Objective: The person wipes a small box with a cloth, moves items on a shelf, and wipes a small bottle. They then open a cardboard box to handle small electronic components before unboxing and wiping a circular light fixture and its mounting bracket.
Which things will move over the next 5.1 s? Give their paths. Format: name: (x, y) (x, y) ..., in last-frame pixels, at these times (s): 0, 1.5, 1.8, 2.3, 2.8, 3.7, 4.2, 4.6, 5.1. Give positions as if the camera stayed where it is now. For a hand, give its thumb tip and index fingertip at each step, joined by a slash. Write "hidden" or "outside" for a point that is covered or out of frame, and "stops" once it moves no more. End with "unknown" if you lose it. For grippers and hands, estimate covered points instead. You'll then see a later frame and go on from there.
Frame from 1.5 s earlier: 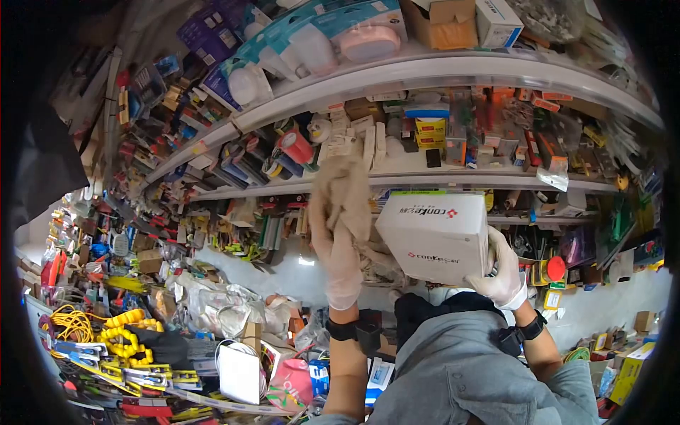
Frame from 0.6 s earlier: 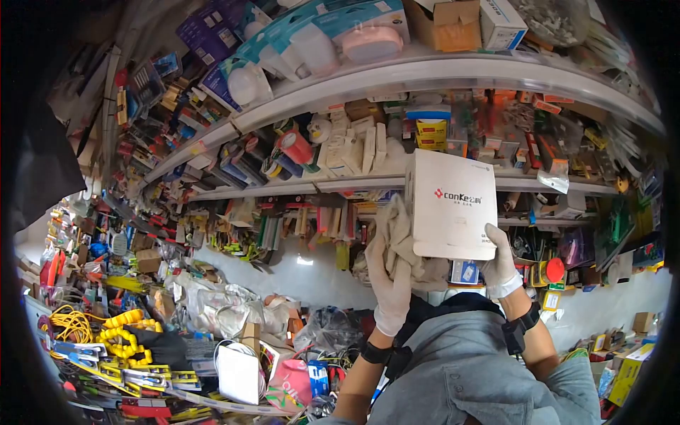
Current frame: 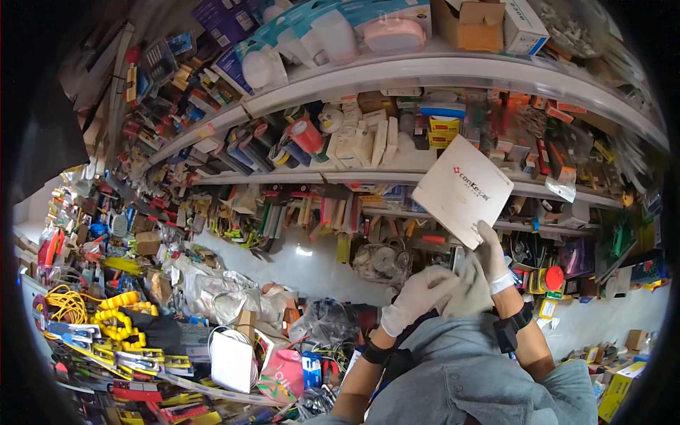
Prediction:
beige cleaning cloth: (465, 289) (464, 270) (506, 269) (559, 230) (561, 222) (399, 217) (349, 232) (333, 238) (331, 237)
white Conke box: (462, 191) (398, 240) (469, 210) (569, 155) (567, 150) stops
left hand: (444, 277)/(446, 269) (396, 266)/(402, 257) (453, 232)/(458, 227) (559, 150)/(556, 165) (544, 174)/(540, 174) (384, 216)/(406, 210) (327, 224)/(348, 219) (311, 230)/(330, 226) (310, 227)/(327, 221)
right hand: (480, 224)/(465, 216) (476, 260)/(471, 254) (515, 245)/(507, 234) (580, 191)/(567, 193) (581, 201)/(570, 194) (399, 233)/(404, 189) (388, 156)/(408, 141) (372, 151)/(386, 140) (388, 155)/(392, 142)

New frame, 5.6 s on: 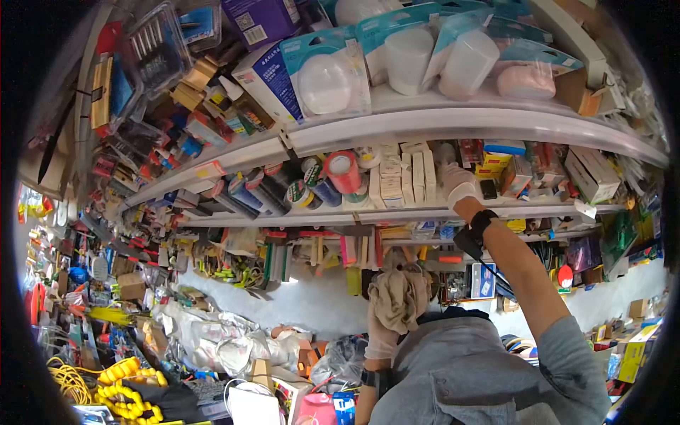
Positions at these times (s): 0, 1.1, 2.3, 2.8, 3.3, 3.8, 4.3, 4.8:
beige cleaning cloth: (401, 297) (423, 257) (425, 275) (421, 260) (428, 269) (415, 289) (412, 299) (396, 307)
small white light bulb: hidden (438, 230) (440, 261) (451, 244) (468, 217) (480, 194) (464, 191) hidden
left hand: (373, 293)/(387, 280) (413, 255)/(429, 246) (415, 270)/(432, 260) (430, 275)/(425, 264) (438, 276)/(437, 268) (414, 283)/(419, 273) (407, 294)/(411, 284) (393, 307)/(395, 301)
right hand: (448, 182)/(443, 166) (446, 252)/(443, 211) (442, 270)/(437, 247) (443, 257)/(443, 232) (450, 280)/(459, 264) (475, 201)/(487, 186) (463, 195)/(465, 174) (452, 156)/(446, 143)

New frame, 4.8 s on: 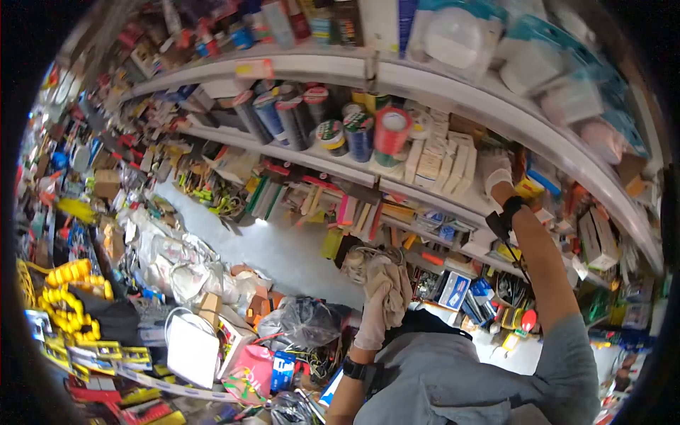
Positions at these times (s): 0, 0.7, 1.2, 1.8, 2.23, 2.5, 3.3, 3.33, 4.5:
beige cleaning cloth: (389, 287) (402, 279) (429, 243) (411, 255) (435, 275) (443, 290) (450, 300) (451, 301) (439, 287)
larger white cylindrical LED bulb: (491, 169) (495, 180) (465, 265) (465, 278) (483, 280) (500, 283) (502, 317) (502, 315) (465, 290)
left hand: (386, 285)/(389, 280) (386, 272)/(399, 260) (434, 267)/(439, 251) (401, 262)/(419, 251) (447, 285)/(451, 285) (439, 288)/(445, 281) (453, 294)/(457, 284) (455, 297)/(462, 286) (444, 291)/(442, 285)
right hand: (487, 165)/(486, 151) (497, 193)/(503, 168) (461, 287)/(472, 251) (458, 301)/(475, 260) (468, 302)/(488, 259) (488, 304)/(503, 265) (496, 327)/(508, 298) (498, 325)/(508, 296) (450, 314)/(453, 288)

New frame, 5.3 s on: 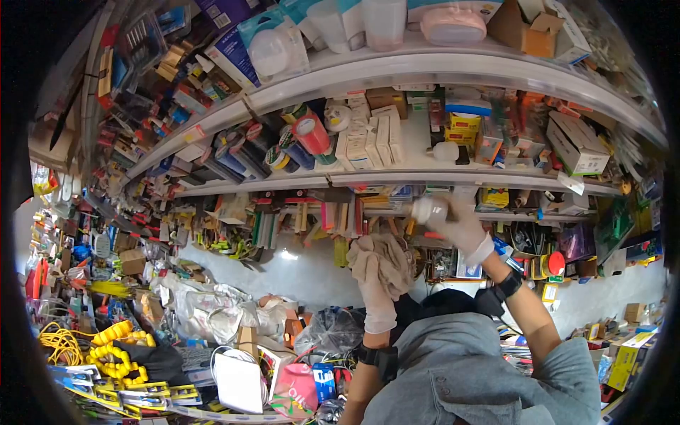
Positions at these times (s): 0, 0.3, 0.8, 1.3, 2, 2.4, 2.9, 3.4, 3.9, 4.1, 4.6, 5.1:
beige cleaning cloth: (380, 262) (373, 274) (369, 281) (367, 281) (363, 287) (365, 280) (385, 277) (408, 287) (424, 295) (430, 296) (447, 295) (451, 289)
larger white cylindrical LED bulb: (429, 210) (434, 160) (422, 158) hidden hidden hidden hidden (432, 159) stops
flat cream light fixture box: (395, 138) (395, 138) (395, 138) (396, 134) (411, 135) (423, 139) (436, 170) (468, 213) (462, 230) (461, 230) (460, 227) (453, 222)
left hand: (373, 258)/(380, 257) (360, 276)/(367, 265) (354, 278)/(362, 266) (350, 279)/(360, 269) (346, 283)/(360, 275) (352, 277)/(362, 268) (361, 274)/(375, 256) (407, 281)/(408, 262) (436, 251)/(436, 229) (440, 250)/(443, 239) (442, 249)/(444, 237) (446, 257)/(431, 231)
right hand: (430, 223)/(433, 198) (438, 173)/(442, 150) (424, 170)/(428, 145) (391, 148)/(409, 130) (416, 138)/(425, 125) (434, 142)/(436, 124) (470, 178)/(460, 161) (475, 211)/(449, 207) (466, 236)/(442, 248) (469, 238)/(445, 240) (470, 247)/(466, 224) (478, 223)/(463, 208)

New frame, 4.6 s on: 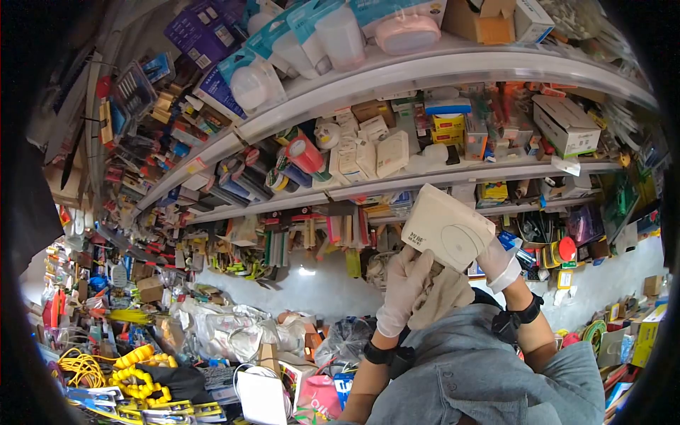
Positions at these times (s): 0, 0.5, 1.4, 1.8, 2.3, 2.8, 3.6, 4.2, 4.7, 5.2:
beige cleaning cloth: (440, 294) (442, 288) (433, 288) (433, 294) (430, 298) (432, 295) (422, 292) (419, 303) (409, 308) (409, 310)
flat cream light fixture box: (447, 227) (438, 223) (444, 228) (446, 223) (436, 253) (435, 246) (428, 238) (430, 239) (428, 260) (426, 267)
left hand: (429, 251)/(432, 239) (433, 258)/(417, 235) (418, 255)/(407, 235) (426, 266)/(407, 231) (430, 264)/(415, 235) (425, 262)/(410, 245) (416, 256)/(414, 239) (409, 275)/(410, 254) (407, 303)/(407, 291) (412, 305)/(409, 286)
right hand: (462, 245)/(455, 223) (463, 221)/(449, 208) (479, 212)/(448, 207) (465, 208)/(447, 214) (446, 250)/(433, 245) (459, 238)/(446, 221) (456, 231)/(445, 209) (459, 227)/(450, 204) (446, 256)/(436, 227) (439, 264)/(427, 231)

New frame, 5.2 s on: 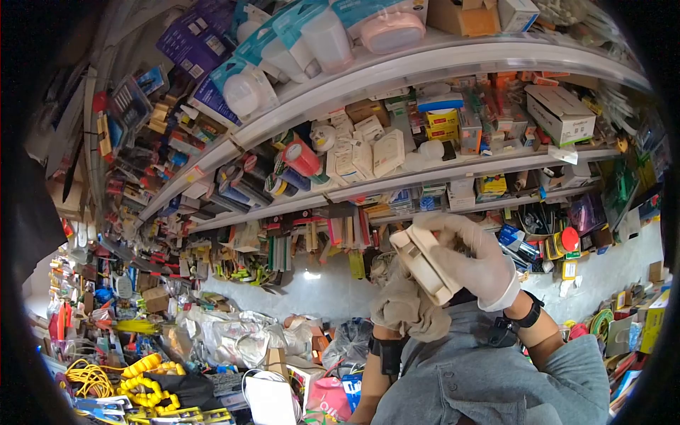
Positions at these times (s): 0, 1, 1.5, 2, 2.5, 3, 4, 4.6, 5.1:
beige cleaning cloth: (412, 308) (429, 269) (391, 131) (380, 138) stops
flat cream light fixture box: (426, 263) (457, 202) (499, 188) (464, 178) (462, 188) (464, 176) (462, 168) (462, 162) (468, 159)
left hand: (414, 303)/(411, 283) (402, 231)/(402, 219) (385, 134)/(368, 126) (430, 191)/(456, 178) (477, 219)/(459, 192) (435, 199)/(451, 182) (442, 203)/(442, 191) (441, 200)/(428, 177) (441, 213)/(430, 188)
right hand: (436, 259)/(422, 227) (485, 203)/(459, 196) (519, 191)/(496, 183) (473, 203)/(466, 176) (463, 225)/(456, 195) (468, 208)/(458, 187) (469, 196)/(491, 147) (473, 183)/(495, 138) (487, 165)/(500, 126)

